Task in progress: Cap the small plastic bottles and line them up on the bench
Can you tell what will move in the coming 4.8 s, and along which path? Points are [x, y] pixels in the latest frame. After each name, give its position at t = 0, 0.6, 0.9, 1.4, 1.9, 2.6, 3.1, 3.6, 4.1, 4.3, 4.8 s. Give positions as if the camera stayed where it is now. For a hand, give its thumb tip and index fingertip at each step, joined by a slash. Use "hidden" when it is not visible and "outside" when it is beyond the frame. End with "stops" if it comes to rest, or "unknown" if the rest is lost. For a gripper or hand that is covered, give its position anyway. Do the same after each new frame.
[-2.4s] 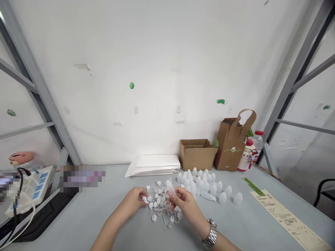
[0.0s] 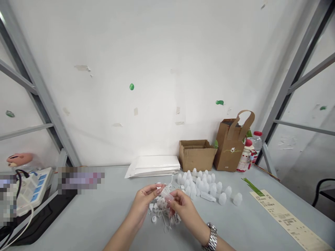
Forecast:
small translucent plastic bottle: [167, 195] [166, 199] [169, 206] [178, 184] [175, 187] [172, 194] [170, 194] [170, 195] [169, 196] [169, 195] [154, 187]
white cap with strap: [164, 190] [161, 194] [164, 198] [172, 178] [168, 182] [164, 188] [163, 190] [163, 191] [162, 192] [162, 192] [149, 182]
left hand: [162, 188]/[163, 186] [163, 192]/[164, 191] [164, 195]/[164, 194] [161, 188]/[163, 184] [157, 184]/[161, 183] [158, 186]/[158, 185] [156, 186]/[158, 184] [157, 186]/[158, 185] [159, 187]/[160, 188] [159, 186]/[161, 188] [148, 179]/[150, 179]
right hand: [166, 196]/[169, 199] [169, 196]/[167, 211] [172, 200]/[169, 216] [178, 186]/[176, 189] [174, 189]/[174, 191] [170, 196]/[171, 196] [170, 198]/[171, 199] [170, 198]/[171, 201] [169, 199]/[170, 202] [169, 197]/[170, 202] [176, 189]/[174, 185]

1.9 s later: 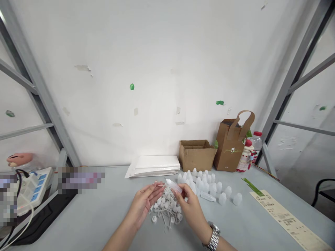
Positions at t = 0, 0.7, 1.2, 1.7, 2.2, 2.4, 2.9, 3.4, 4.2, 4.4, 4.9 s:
small translucent plastic bottle: [175, 187] [172, 193] [170, 194] [170, 195] [169, 196] [169, 195] [154, 187] [133, 182] [123, 180] stops
white cap with strap: [168, 182] [164, 188] [163, 190] [163, 191] [163, 192] [163, 192] [150, 182] [132, 178] [122, 178] stops
small translucent plastic bottle: hidden hidden hidden hidden hidden hidden hidden hidden [164, 234] [164, 235] [167, 213]
left hand: [157, 183]/[161, 183] [158, 186]/[158, 184] [156, 186]/[158, 184] [157, 186]/[158, 185] [159, 187]/[160, 188] [160, 186]/[161, 188] [148, 179]/[150, 179] [132, 176]/[134, 176] [126, 177]/[126, 176] [123, 177]/[122, 175] [153, 188]/[153, 185]
right hand: [174, 189]/[174, 191] [171, 196]/[171, 196] [170, 198]/[171, 199] [170, 198]/[171, 201] [169, 199]/[170, 202] [169, 197]/[170, 202] [176, 189]/[174, 185] [186, 185]/[189, 189] [163, 233]/[162, 229] [163, 239]/[161, 233] [165, 218]/[165, 215]

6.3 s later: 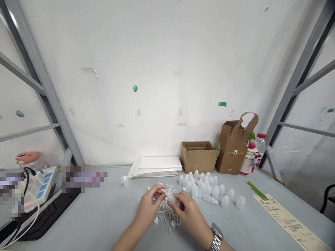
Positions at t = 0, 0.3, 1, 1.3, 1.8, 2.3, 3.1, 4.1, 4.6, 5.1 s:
right hand: [171, 202]/[170, 201] [172, 201]/[171, 198] [171, 201]/[169, 197] [174, 200]/[174, 201] [170, 201]/[170, 200] [175, 200]/[176, 188] [175, 202]/[173, 206] stops

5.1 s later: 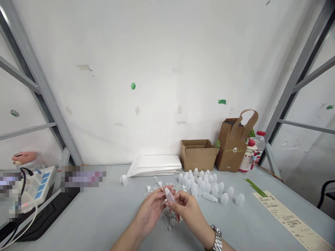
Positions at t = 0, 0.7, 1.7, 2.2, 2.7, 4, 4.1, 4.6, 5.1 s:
small translucent plastic bottle: [170, 197] [171, 197] [170, 200] [170, 199] [169, 199] [180, 184] [181, 182] [175, 188] [170, 193]
white cap with strap: [167, 190] [167, 190] [166, 193] [167, 192] [166, 191] [178, 176] [179, 175] [173, 181] [166, 188]
left hand: [164, 193]/[172, 187] [168, 191]/[170, 191] [167, 195]/[173, 188] [164, 194]/[172, 186] [163, 194]/[171, 185] [152, 186]/[149, 186] [150, 191]/[147, 189] [149, 200]/[150, 199] [158, 190]/[155, 190]
right hand: [166, 200]/[173, 204] [166, 201]/[172, 203] [171, 204]/[172, 209] [167, 203]/[170, 206] [165, 203]/[170, 206] [182, 183]/[174, 188] [183, 181]/[175, 186] [178, 187]/[170, 194] [169, 195]/[169, 200]

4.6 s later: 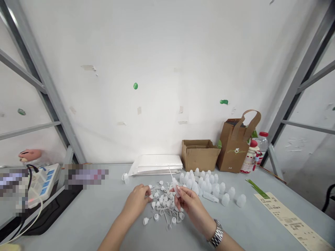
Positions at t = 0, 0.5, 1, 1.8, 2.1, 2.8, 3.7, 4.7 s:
small translucent plastic bottle: [176, 188] [171, 192] [170, 197] [170, 197] [173, 198] [171, 196] stops
white cap with strap: [174, 180] [168, 187] [164, 190] stops
left hand: [150, 198]/[151, 197] [159, 189]/[156, 189] [165, 188]/[164, 191] [165, 189]/[169, 195] [168, 193]/[169, 196] [167, 194]/[167, 199] [171, 196]/[170, 197] [164, 194]/[169, 196]
right hand: [179, 186]/[171, 193] [170, 194]/[170, 199] [169, 200]/[169, 200] [174, 202]/[169, 196] [172, 198]/[172, 200] [174, 194]/[172, 199] [176, 189]/[177, 195] [173, 194]/[174, 193]

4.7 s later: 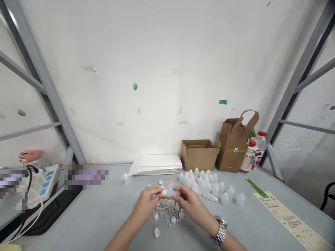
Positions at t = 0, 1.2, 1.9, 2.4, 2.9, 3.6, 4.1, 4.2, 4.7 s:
small translucent plastic bottle: [171, 193] [169, 198] [165, 203] [169, 196] [167, 200] [169, 196] stops
white cap with strap: [164, 192] [162, 195] [159, 201] [164, 192] [164, 195] [162, 190] stops
left hand: [164, 194]/[169, 195] [166, 189]/[167, 190] [165, 189]/[164, 196] [164, 189]/[164, 189] [164, 190]/[163, 191] [152, 177]/[157, 177] [156, 182]/[161, 175] stops
right hand: [172, 194]/[173, 193] [171, 201]/[169, 199] [174, 208]/[165, 202] [173, 202]/[169, 195] [176, 205]/[166, 199] [171, 198]/[170, 203] stops

